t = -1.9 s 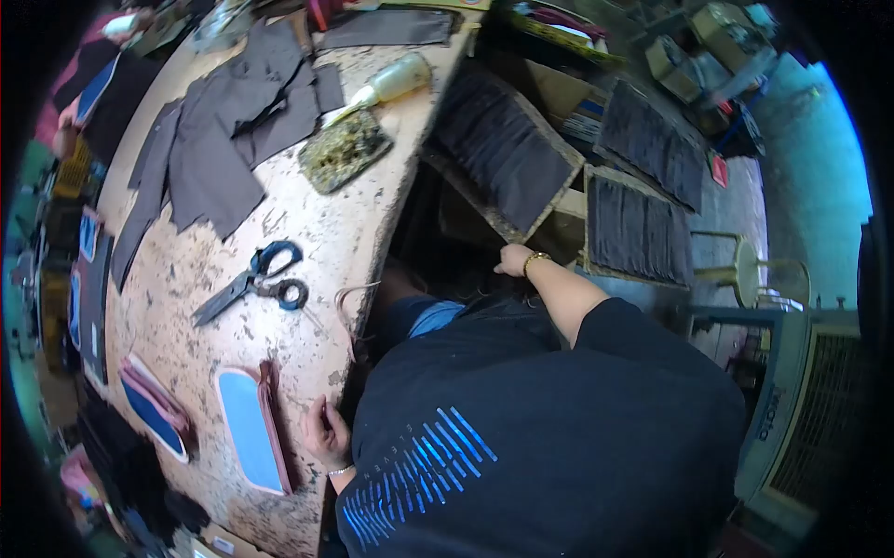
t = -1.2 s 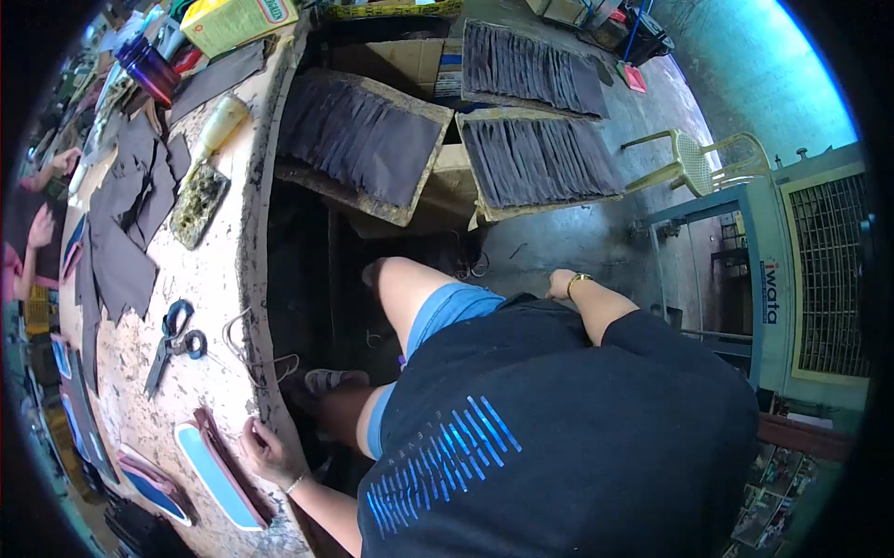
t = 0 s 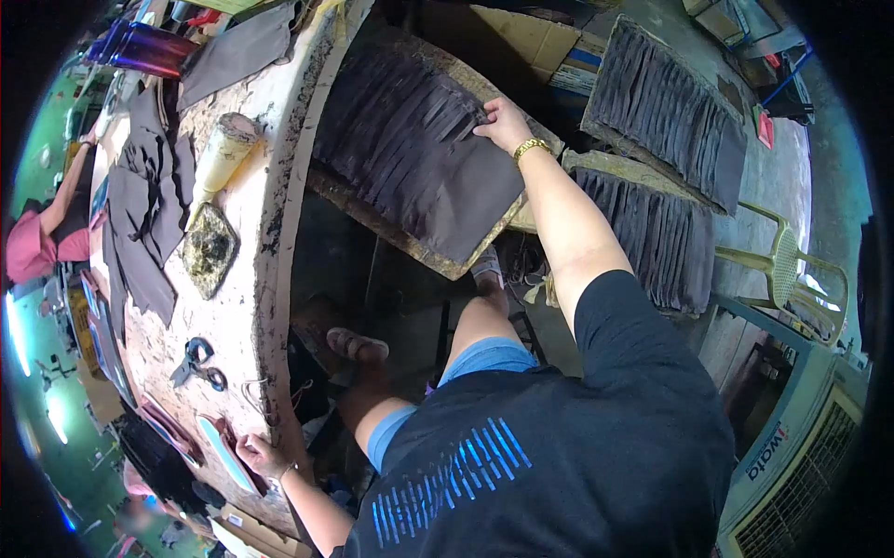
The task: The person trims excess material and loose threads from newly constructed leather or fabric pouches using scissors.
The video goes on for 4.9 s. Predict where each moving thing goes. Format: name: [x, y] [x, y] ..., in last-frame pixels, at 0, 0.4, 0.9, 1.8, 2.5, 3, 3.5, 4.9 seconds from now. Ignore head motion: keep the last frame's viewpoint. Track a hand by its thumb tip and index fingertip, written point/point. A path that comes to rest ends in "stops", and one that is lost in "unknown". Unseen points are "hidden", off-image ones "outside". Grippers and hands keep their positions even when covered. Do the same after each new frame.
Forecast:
glue-stained cardboard board: [426, 153] [426, 153] [426, 153] [436, 154] [558, 232] [332, 502] [254, 480] [234, 433]
stack of dark gray fabric pieces: [412, 151] [404, 155] [402, 158] [417, 154] [508, 323] outside [240, 537] [212, 499]
left hand: [248, 436]/[245, 436] [249, 436]/[246, 436] [249, 436]/[247, 435] [358, 198]/[349, 186] [469, 344]/[437, 294] outside outside [247, 538]/[246, 521]
right hand: [473, 131]/[483, 111] [464, 182]/[453, 174] [460, 196]/[447, 187] [520, 107]/[518, 90] [708, 201]/[708, 168] outside/[194, 469] [160, 450]/[148, 436] [291, 511]/[241, 517]

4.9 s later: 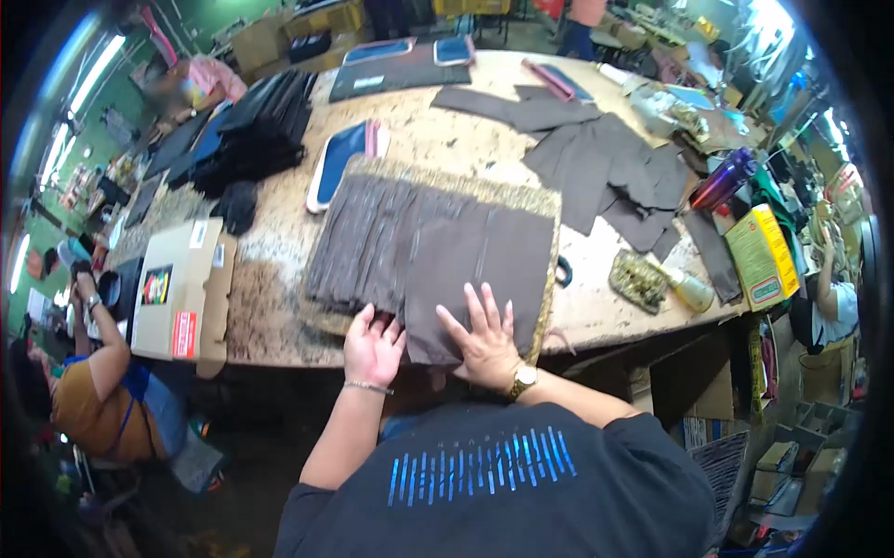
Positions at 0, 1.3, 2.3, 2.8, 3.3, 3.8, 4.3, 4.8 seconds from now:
stack of dark gray fabric pieces: [426, 262] [424, 272] [378, 250] [392, 254] [394, 249] [365, 260] [371, 247] [382, 242]
left hand: [367, 306]/[380, 301] [416, 312]/[430, 305] [405, 306]/[412, 303] [396, 296]/[404, 307] [377, 294]/[376, 297] [328, 307]/[325, 302] [344, 283]/[340, 285] [391, 278]/[344, 278]
right hand: [452, 368]/[441, 311] [506, 302]/[505, 291] [462, 215]/[446, 197] [473, 287]/[452, 269] [517, 160]/[502, 146] [414, 131]/[399, 113] [398, 352]/[381, 300] [413, 320]/[409, 284]

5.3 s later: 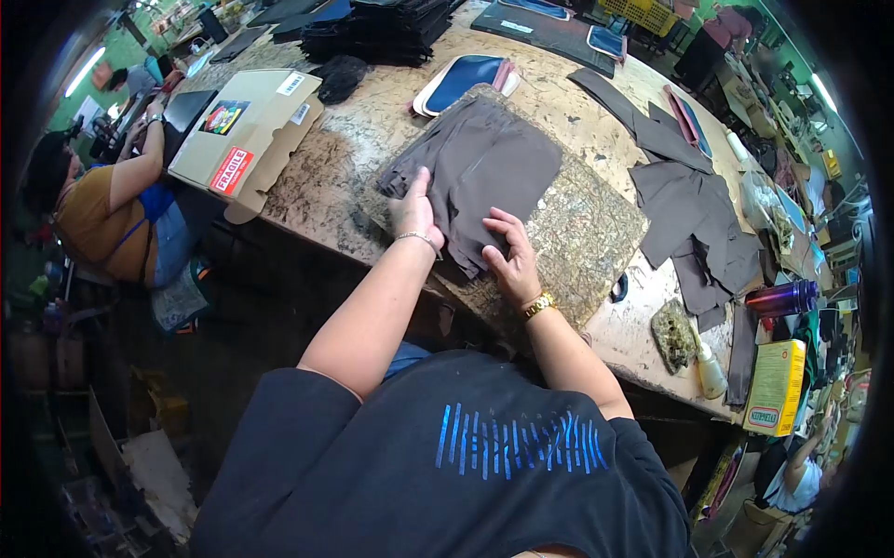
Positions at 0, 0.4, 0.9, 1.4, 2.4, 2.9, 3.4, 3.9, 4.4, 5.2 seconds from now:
glue-stained cardboard board: [503, 216] [503, 216] [503, 216] [503, 216] [503, 216] [503, 216] [498, 211] [514, 221] [525, 235] [661, 507]
stack of dark gray fabric pieces: [472, 174] [476, 177] [478, 173] [477, 176] [496, 163] [432, 6] [211, 125] [219, 119] stops
left hand: [417, 169]/[418, 175] [386, 178]/[376, 181] [391, 176]/[387, 176] [389, 179]/[381, 180] [462, 171]/[451, 153] outside [167, 174]/[151, 188] [403, 237]/[409, 230] [437, 237]/[419, 259] [666, 494]/[685, 467]
right hand: [482, 250]/[489, 222] [459, 268]/[473, 229] [430, 251]/[444, 200] [429, 257]/[446, 207] [484, 280]/[499, 254] [474, 297]/[485, 263] [482, 296]/[494, 257] [588, 280]/[618, 276] [591, 270]/[616, 254] [580, 538]/[587, 531]

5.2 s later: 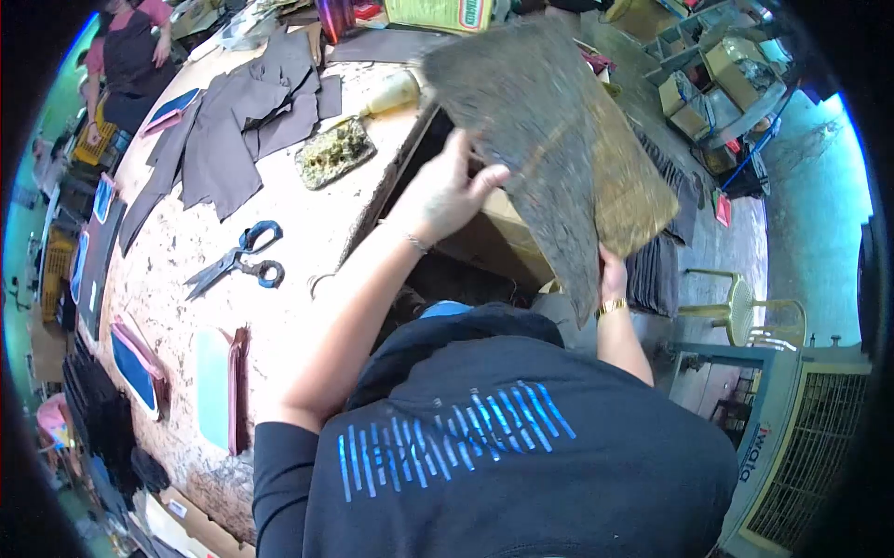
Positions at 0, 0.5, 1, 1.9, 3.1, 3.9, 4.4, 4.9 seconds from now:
glue-stained cardboard board: [552, 153] [532, 163] [539, 152] [471, 179] [416, 177] stops
large blue-handled scissors: [237, 261] [237, 261] [237, 261] [237, 261] [228, 278] [160, 261] [159, 239] [204, 288]
light blue pouch with pink zipper: [219, 389] [219, 389] [219, 389] [219, 389] [205, 388] [190, 368] [148, 366] [163, 360]
left hand: [504, 173]/[473, 139] [353, 396]/[348, 378] [467, 495]/[458, 493] [422, 472]/[407, 477] [204, 400]/[220, 386] [208, 397]/[203, 387] [151, 362]/[147, 344] [161, 346]/[161, 325]
right hand: [596, 244]/[590, 234] [566, 215]/[566, 210] [574, 202]/[567, 209] [483, 197]/[487, 173] [264, 281]/[269, 265] [180, 311]/[175, 297] [184, 279]/[194, 267] [240, 324]/[247, 301]

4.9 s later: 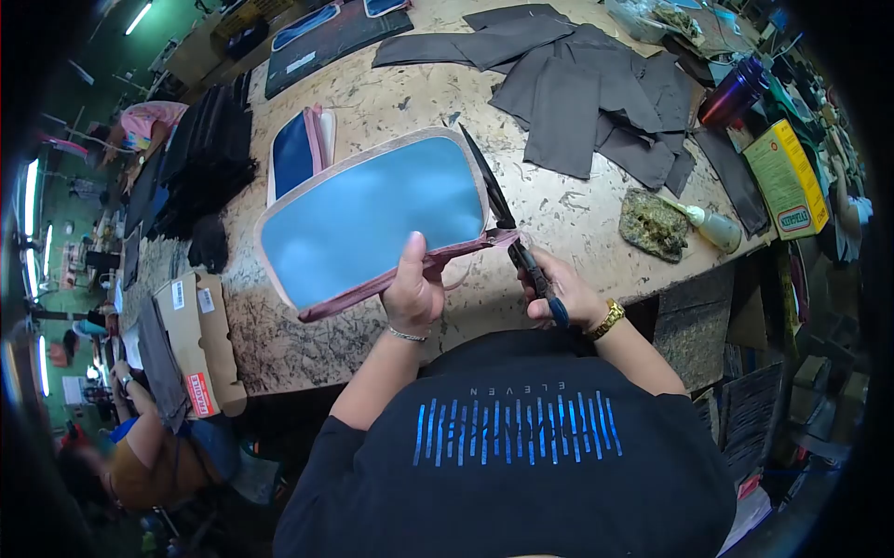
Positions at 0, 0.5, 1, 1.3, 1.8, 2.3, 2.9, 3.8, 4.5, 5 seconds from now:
large blue-handled scissors: [511, 234] [513, 229] [524, 234] [530, 240] [539, 240] [549, 243] [553, 251] [545, 273] [555, 279] [550, 286]
light blue pouch with pink zipper: [377, 223] [396, 215] [395, 219] [401, 223] [407, 208] [408, 190] [408, 172] [426, 191] [449, 207] [458, 217]
left hand: [415, 232]/[430, 210] [448, 232]/[453, 211] [453, 246]/[459, 228] [462, 258]/[465, 237] [457, 257]/[458, 243] [448, 252]/[446, 223] [435, 251]/[437, 199] [429, 275]/[442, 223] [454, 250]/[450, 206] [462, 256]/[463, 217]
right hand: [528, 313]/[523, 277] [518, 305]/[537, 284] [526, 310]/[538, 292] [523, 314]/[534, 295] [537, 320]/[547, 298] [555, 326]/[562, 300] [569, 334]/[575, 309] [554, 345]/[569, 329] [552, 345]/[563, 323] [543, 336]/[555, 326]

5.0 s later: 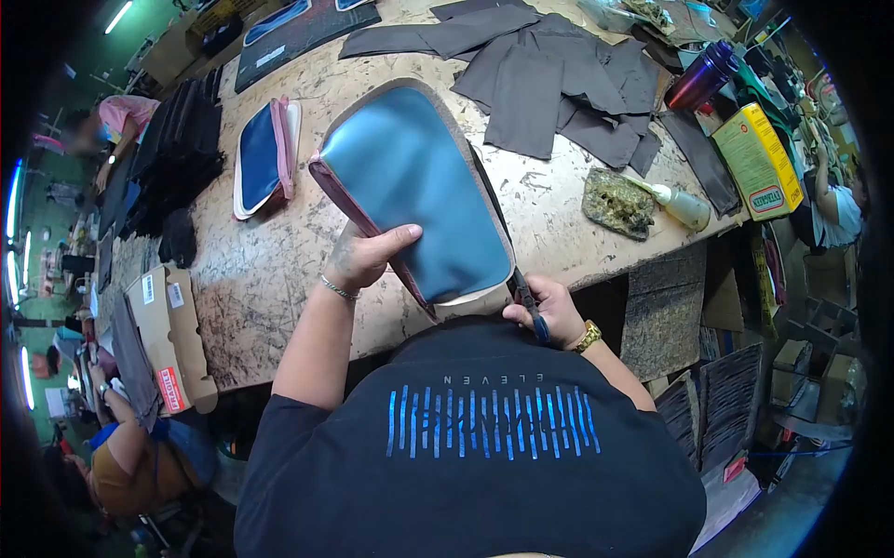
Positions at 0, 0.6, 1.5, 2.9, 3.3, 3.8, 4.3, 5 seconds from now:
large blue-handled scissors: [513, 265] [512, 245] [518, 222] [527, 243] [529, 251] [530, 252] [521, 257] [478, 198]
light blue pouch with pink zipper: [415, 195] [441, 225] [443, 225] [408, 247] [407, 250] [406, 250] [393, 257] [328, 254]
left hand: [416, 229]/[418, 192] [433, 253]/[435, 217] [430, 258]/[439, 227] [374, 266]/[394, 235] [366, 263]/[386, 235] [364, 270]/[393, 235] [353, 270]/[385, 240] [328, 274]/[330, 242]
right hand: [505, 313]/[519, 303] [500, 304]/[510, 293] [509, 289]/[519, 277] [540, 327]/[549, 298] [551, 341]/[551, 309] [545, 340]/[547, 310] [528, 316]/[537, 310] [482, 209]/[482, 168]

